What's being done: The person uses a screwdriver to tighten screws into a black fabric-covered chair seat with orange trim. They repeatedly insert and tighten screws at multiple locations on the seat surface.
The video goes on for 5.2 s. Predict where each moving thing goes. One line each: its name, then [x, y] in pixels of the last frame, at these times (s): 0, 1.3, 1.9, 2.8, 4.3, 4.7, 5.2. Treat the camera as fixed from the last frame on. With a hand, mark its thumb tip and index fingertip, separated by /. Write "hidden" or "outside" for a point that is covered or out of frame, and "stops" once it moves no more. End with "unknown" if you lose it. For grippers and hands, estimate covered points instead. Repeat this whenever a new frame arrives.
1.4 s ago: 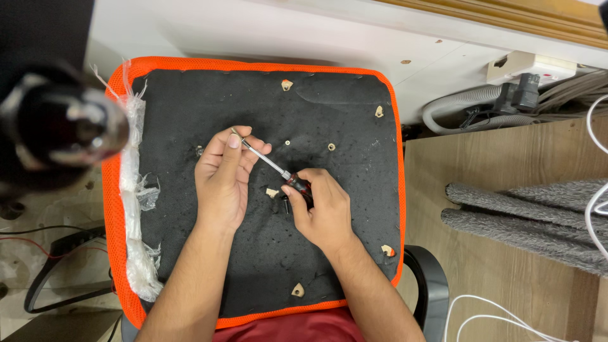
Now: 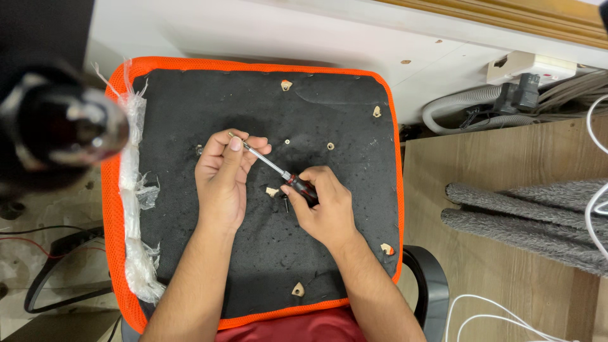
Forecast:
small silver screw: [244, 145] [253, 151] [239, 150] [247, 156] [245, 153] [242, 153] [241, 158]
left hand: [236, 139]/[246, 137] [248, 146]/[256, 141] [236, 149]/[241, 142] [244, 150]/[249, 145] [242, 153]/[249, 142] [238, 151]/[247, 142] [238, 157]/[245, 147]

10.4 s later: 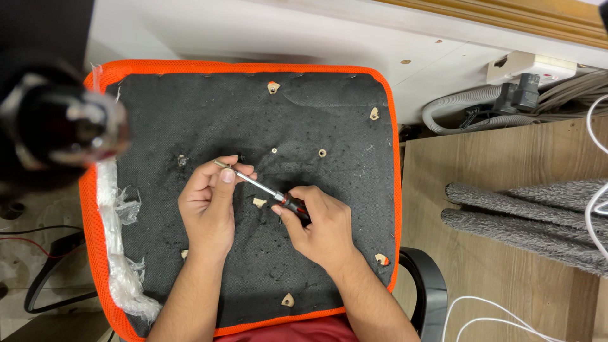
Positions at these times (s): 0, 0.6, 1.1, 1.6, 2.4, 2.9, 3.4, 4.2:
red and black screwdriver: [279, 197] [279, 197] [331, 177] [330, 163] [331, 164] [315, 167] [306, 209] [287, 165]
small silver screw: [231, 170] [229, 170] [241, 179] [253, 188] [262, 184] [274, 188] [275, 187] [268, 186]
left hand: [228, 171]/[235, 160] [228, 173]/[235, 163] [235, 183]/[250, 190] [264, 184]/[261, 180] [265, 179]/[265, 173] [275, 189]/[273, 181] [276, 191]/[275, 180] [267, 189]/[268, 177]
right hand: [275, 205]/[291, 195] [274, 205]/[290, 196] [324, 190]/[319, 173] [323, 184]/[330, 155] [314, 188]/[319, 158] [301, 199]/[303, 169] [300, 217]/[308, 196] [279, 196]/[295, 163]

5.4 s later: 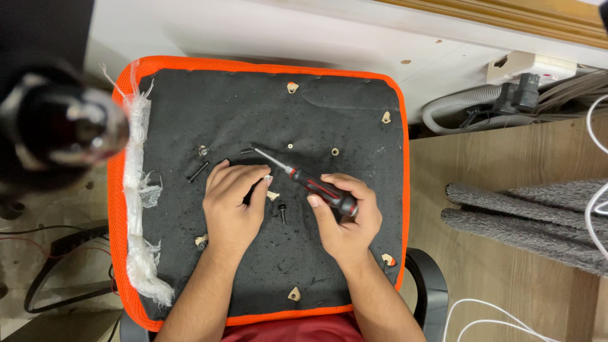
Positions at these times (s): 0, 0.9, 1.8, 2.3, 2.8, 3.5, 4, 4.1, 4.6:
red and black screwdriver: [304, 179] [322, 203] [318, 202] [325, 191] [326, 171] [332, 168] [332, 188] [332, 189] [326, 191]
left hand: [265, 177]/[267, 169] [263, 177]/[262, 169] [262, 175]/[264, 164] [262, 177]/[265, 163] [267, 175]/[266, 166] [263, 175]/[264, 167] [288, 190]/[271, 153] [288, 190]/[272, 154] [287, 191]/[275, 159]
right hand: [312, 196]/[337, 183] [336, 223]/[376, 200] [326, 221]/[369, 206] [347, 207]/[379, 184] [351, 179]/[371, 171] [362, 175]/[371, 167] [345, 218]/[367, 201] [343, 219]/[366, 202] [328, 223]/[355, 205]

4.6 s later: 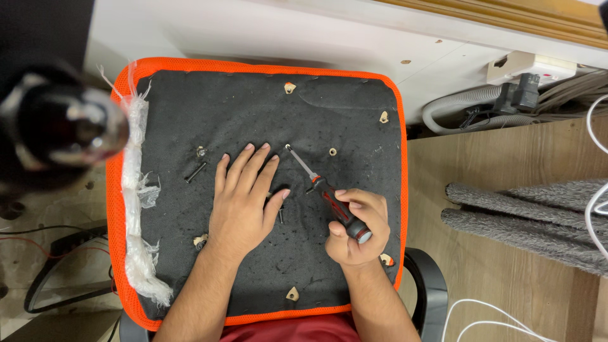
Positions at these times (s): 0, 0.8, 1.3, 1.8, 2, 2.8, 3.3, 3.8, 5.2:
red and black screwdriver: [326, 191] [321, 183] [308, 171] [311, 165] [318, 165] [319, 166] [318, 178] [316, 170] [320, 167]
left hand: [287, 191]/[275, 160] [286, 191]/[275, 162] [286, 189]/[265, 146] [285, 177]/[273, 128] [285, 178]/[275, 132] [285, 179]/[278, 142] [287, 180]/[279, 143] [287, 180]/[283, 143] [289, 181]/[284, 145]
right hand: [328, 224]/[355, 206] [307, 191]/[318, 179] [315, 186]/[294, 168] [334, 161]/[312, 179] [341, 159]/[324, 185] [327, 161]/[319, 191] [297, 174]/[311, 194] [301, 196]/[316, 157] [303, 167]/[321, 143]

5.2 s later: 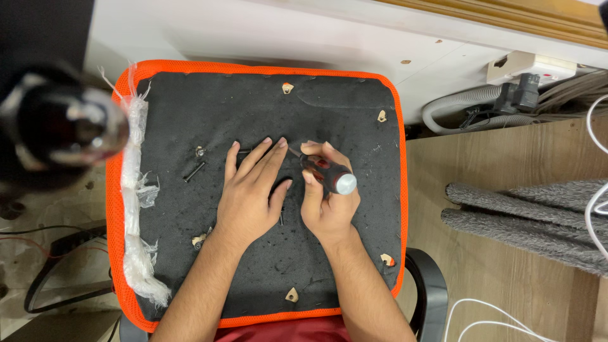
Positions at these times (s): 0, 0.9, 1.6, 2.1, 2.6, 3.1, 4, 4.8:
red and black screwdriver: [319, 168] [314, 173] [318, 170] [316, 168] [315, 171] [315, 169] [348, 166] [335, 148]
right hand: [303, 168]/[321, 144] [288, 177]/[321, 159] [298, 176]/[335, 164] [302, 175]/[334, 167] [293, 181]/[323, 159] [304, 178]/[321, 152] [373, 166]/[385, 166] [369, 147]/[367, 145]

